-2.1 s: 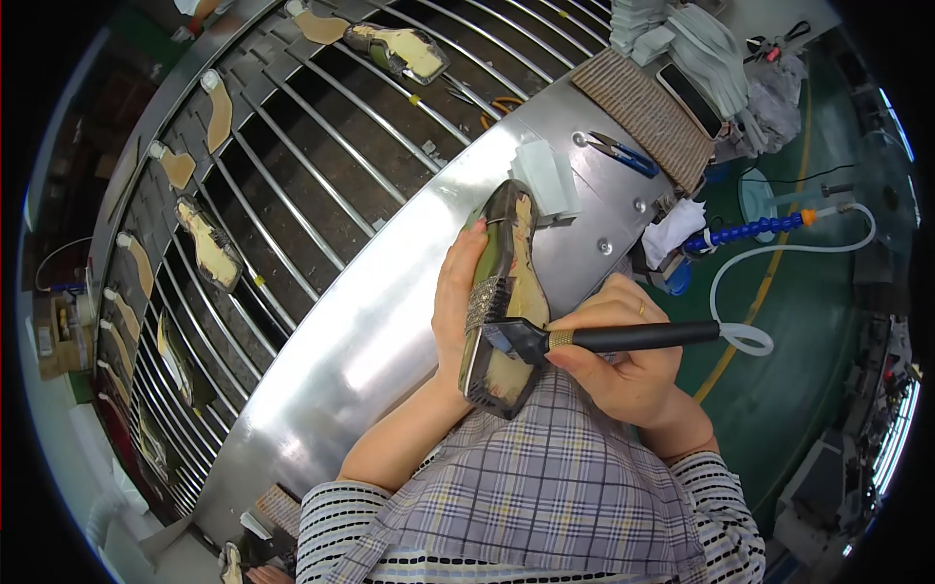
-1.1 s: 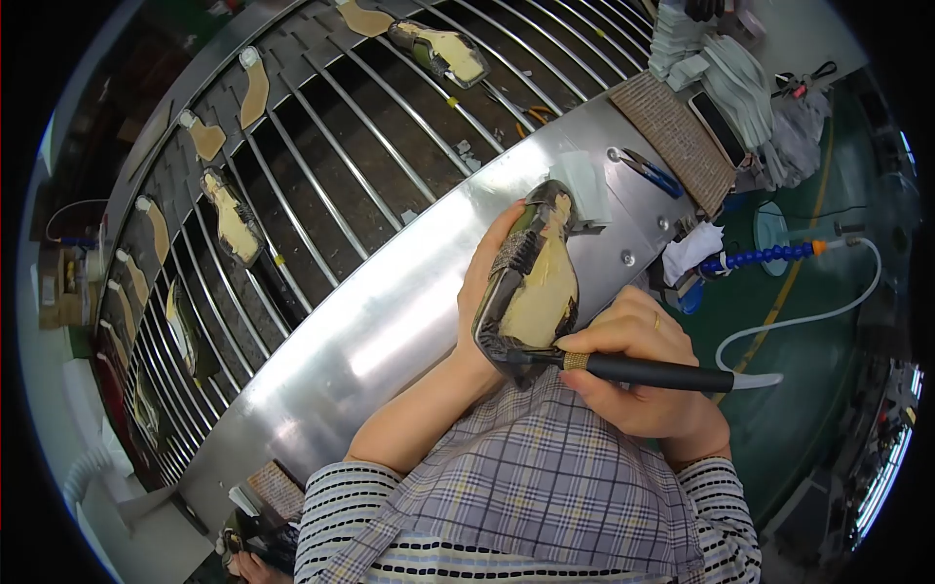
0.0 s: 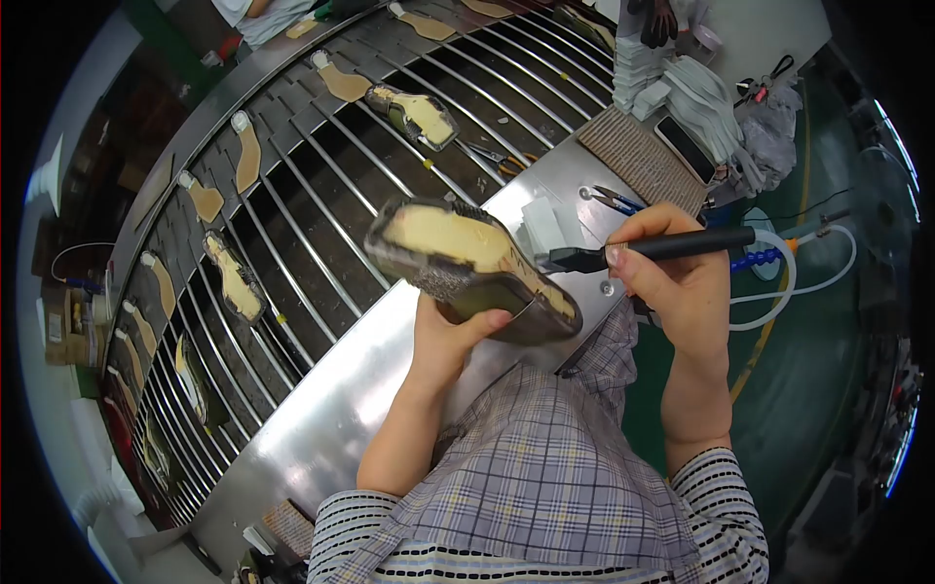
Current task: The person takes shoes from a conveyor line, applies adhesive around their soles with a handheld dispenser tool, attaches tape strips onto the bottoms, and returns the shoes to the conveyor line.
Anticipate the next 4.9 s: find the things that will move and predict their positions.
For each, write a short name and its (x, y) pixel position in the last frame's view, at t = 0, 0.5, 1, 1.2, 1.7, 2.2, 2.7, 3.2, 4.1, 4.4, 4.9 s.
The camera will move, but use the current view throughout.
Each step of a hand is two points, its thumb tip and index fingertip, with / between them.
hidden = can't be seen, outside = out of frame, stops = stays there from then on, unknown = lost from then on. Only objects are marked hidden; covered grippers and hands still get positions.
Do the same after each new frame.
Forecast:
black glue dispenser brush with hose: (650, 248) (649, 264) (685, 307) (691, 298) (699, 291) (702, 308) (673, 364) (671, 358) (669, 364) (669, 372) (659, 296)
green and silver shoe: (470, 272) (528, 303) (540, 309) (544, 310) (549, 299) (548, 291) (554, 272) (555, 262) (560, 260) (564, 261) (593, 290)
left hand: (499, 311)/(488, 263) (482, 290)/(520, 275) (504, 327)/(530, 286) (506, 323)/(532, 289) (521, 309)/(534, 291) (526, 291)/(543, 274) (522, 251)/(552, 237) (500, 225)/(544, 222) (514, 222)/(542, 212) (518, 213)/(558, 222) (576, 240)/(612, 254)
right hand: (611, 264)/(614, 243) (590, 259)/(624, 241) (623, 309)/(655, 273) (630, 313)/(659, 277) (636, 319)/(664, 275) (642, 322)/(671, 282) (619, 368)/(651, 330) (614, 367)/(643, 328) (619, 377)/(642, 336) (625, 389)/(638, 360) (644, 340)/(647, 326)

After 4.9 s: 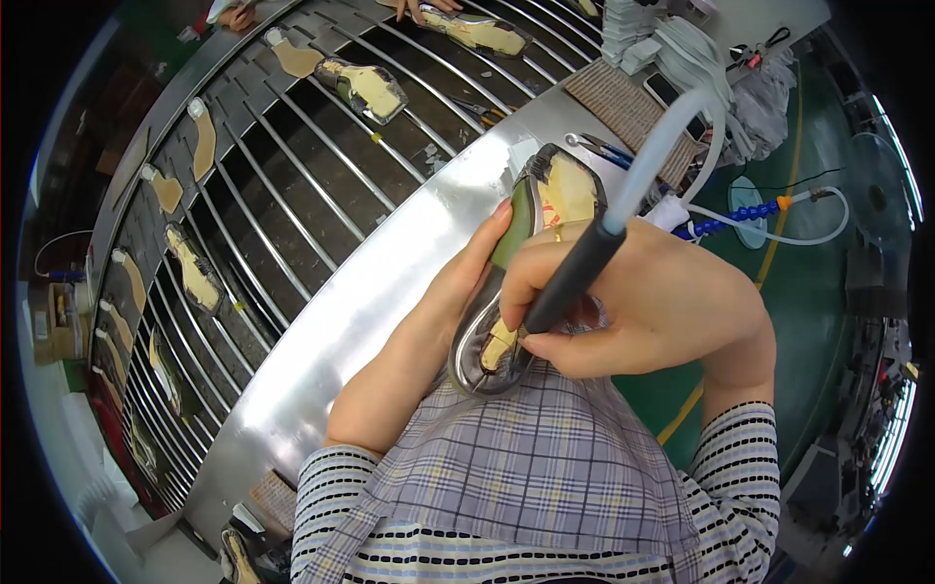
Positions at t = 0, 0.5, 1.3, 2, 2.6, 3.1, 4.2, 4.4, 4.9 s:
black glue dispenser brush with hose: (570, 280) (578, 274) (649, 316) (713, 189) (674, 263) (622, 152) (619, 273) (618, 327) (654, 252)
green and silver shoe: (523, 260) (514, 278) (510, 230) (513, 230) (518, 232) (472, 246) (495, 246) (493, 248) (509, 259)
white tape strip: hidden hidden hidden hidden hidden (542, 177) (533, 307) stops
left hand: (501, 204)/(548, 219) (511, 207)/(554, 213) (465, 181)/(519, 179) (446, 180)/(514, 184) (473, 195)/(518, 196) (425, 216)/(484, 215) (430, 223)/(493, 205) (433, 223)/(492, 204) (444, 232)/(512, 216)
right hand: (545, 336)/(554, 317) (592, 260)/(590, 246) (592, 322)/(609, 300) (674, 190)/(681, 182) (632, 236)/(649, 216) (611, 145)/(596, 154) (597, 275)/(584, 276) (569, 317)/(586, 303) (602, 262)/(619, 252)

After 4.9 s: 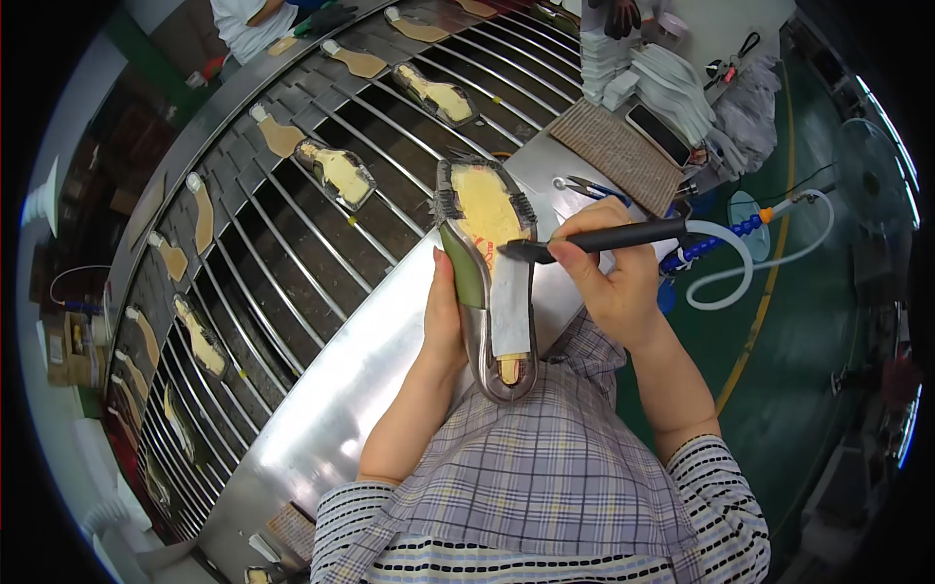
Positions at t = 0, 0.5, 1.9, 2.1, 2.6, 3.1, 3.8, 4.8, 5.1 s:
black glue dispenser brush with hose: (596, 241) (622, 254) (628, 304) (628, 302) (572, 354) (531, 394) (553, 340) (560, 354) (558, 356)
green and silver shoe: (489, 273) (314, 272) (281, 308) stops
green and silver shoe: (435, 95) (435, 95) (393, 113) (371, 175) (440, 389) (464, 388) (473, 384) (482, 385) (485, 385)
white tape strip: (510, 304) (316, 279) (274, 313) stops
left hand: (427, 249)/(488, 234) (274, 282)/(317, 251) (396, 116)/(380, 101) (324, 193)/(336, 171) (439, 377)/(424, 338) (458, 390)/(438, 359) (489, 395)/(449, 368) (510, 389)/(457, 369) (510, 389)/(458, 368)
right hand: (550, 254)/(565, 245) (596, 251)/(597, 252) (612, 302)/(616, 294) (607, 299)/(609, 293) (543, 357)/(550, 350) (500, 381)/(513, 370) (524, 343)/(534, 328) (528, 356)/(537, 349) (531, 359)/(538, 350)

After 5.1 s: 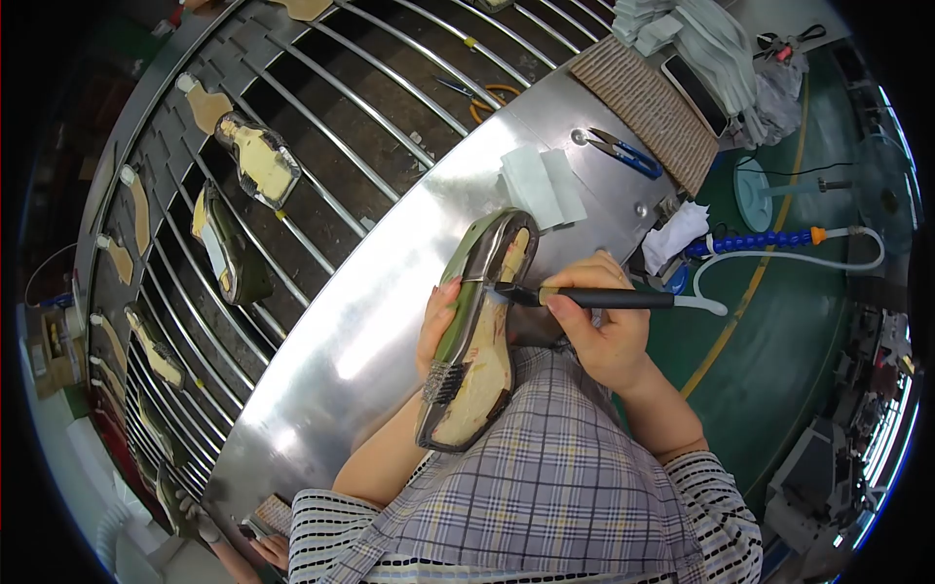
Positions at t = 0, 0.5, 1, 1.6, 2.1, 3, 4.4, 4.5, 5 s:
black glue dispenser brush with hose: (584, 298) (578, 366) (603, 361) (610, 390) (605, 405) (612, 404) (760, 298) (766, 286) (753, 331)
green and silver shoe: (476, 330) (479, 330) (484, 321) (499, 320) (503, 316) (488, 312) (563, 284) (571, 285) (570, 278)
left hand: (509, 335)/(441, 309) (515, 336)/(450, 305) (519, 315)/(453, 268) (523, 305)/(467, 256) (529, 298)/(473, 242) (502, 316)/(499, 239) (513, 312)/(541, 259) (523, 318)/(547, 258) (532, 293)/(552, 252)
right hand: (545, 300)/(557, 288) (534, 370)/(548, 350) (553, 364)/(575, 337) (552, 414)/(571, 384) (555, 408)/(576, 378) (557, 418)/(557, 397) (686, 305)/(739, 265) (697, 289)/(749, 250) (688, 345)/(724, 297)

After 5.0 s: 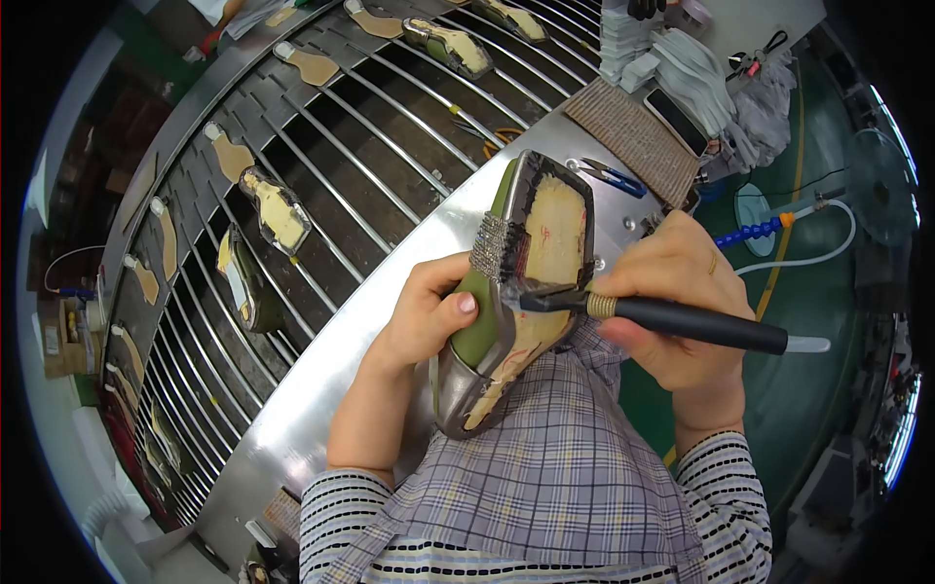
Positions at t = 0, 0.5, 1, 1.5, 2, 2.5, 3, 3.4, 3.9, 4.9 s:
black glue dispenser brush with hose: (650, 312) (659, 282) (637, 317) (626, 331) (612, 395) (621, 358) (599, 274) (629, 221) (654, 174) (608, 140)
green and silver shoe: (516, 292) (519, 291) (515, 263) (519, 250) (518, 243) (523, 246) (544, 269) (535, 281) (531, 246) (483, 242)
left hand: (476, 300)/(508, 275) (488, 286)/(509, 280) (478, 235)/(512, 237) (453, 204)/(501, 204) (452, 191)/(494, 187) (461, 184)/(516, 194) (516, 204)/(570, 220) (524, 202)/(571, 213) (483, 183)/(534, 186) (439, 196)/(495, 195)
right hand: (589, 328)/(613, 285) (597, 304)/(625, 255) (582, 324)/(605, 284) (571, 342)/(589, 304) (566, 400)/(576, 359) (574, 371)/(580, 338) (571, 323)/(569, 308) (604, 245)/(598, 233) (620, 163)/(624, 152) (597, 135)/(597, 143)

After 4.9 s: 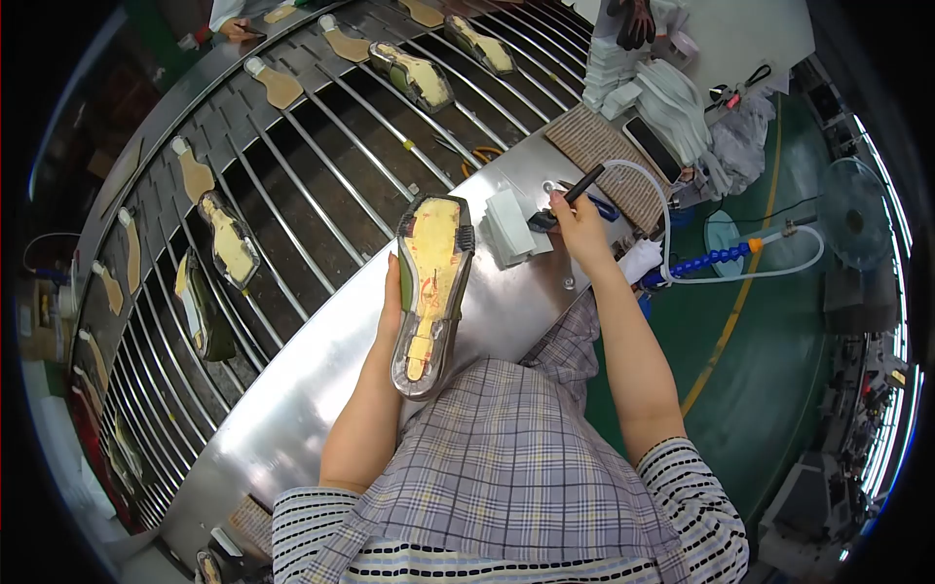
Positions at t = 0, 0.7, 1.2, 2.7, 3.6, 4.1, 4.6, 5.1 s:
black glue dispenser brush with hose: (567, 197) (554, 300) (580, 275) (628, 231) (619, 256) (629, 269) (606, 291) (544, 335)
green and silver shoe: (431, 295) (450, 267) (470, 267) (328, 152) (313, 186) stops
green and silver shoe: (481, 45) (481, 45) (481, 45) (481, 45) (481, 45) (464, 37) (395, 286) (450, 354)
white tape strip: (508, 222) (478, 345) (493, 294) (350, 169) (314, 187) stops
left hand: (387, 255)/(443, 256) (398, 229)/(467, 222) (410, 231)/(470, 216) (262, 146)/(309, 122) (464, 101)/(470, 62) (451, 39)/(441, 35) (396, 306)/(366, 245) (447, 338)/(445, 309)
right hand: (555, 193)/(555, 199) (545, 305)/(526, 304) (548, 278)/(544, 276) (605, 228)/(604, 229) (594, 250)/(601, 245) (607, 265)/(615, 258) (586, 289)/(586, 287) (507, 333)/(523, 323)

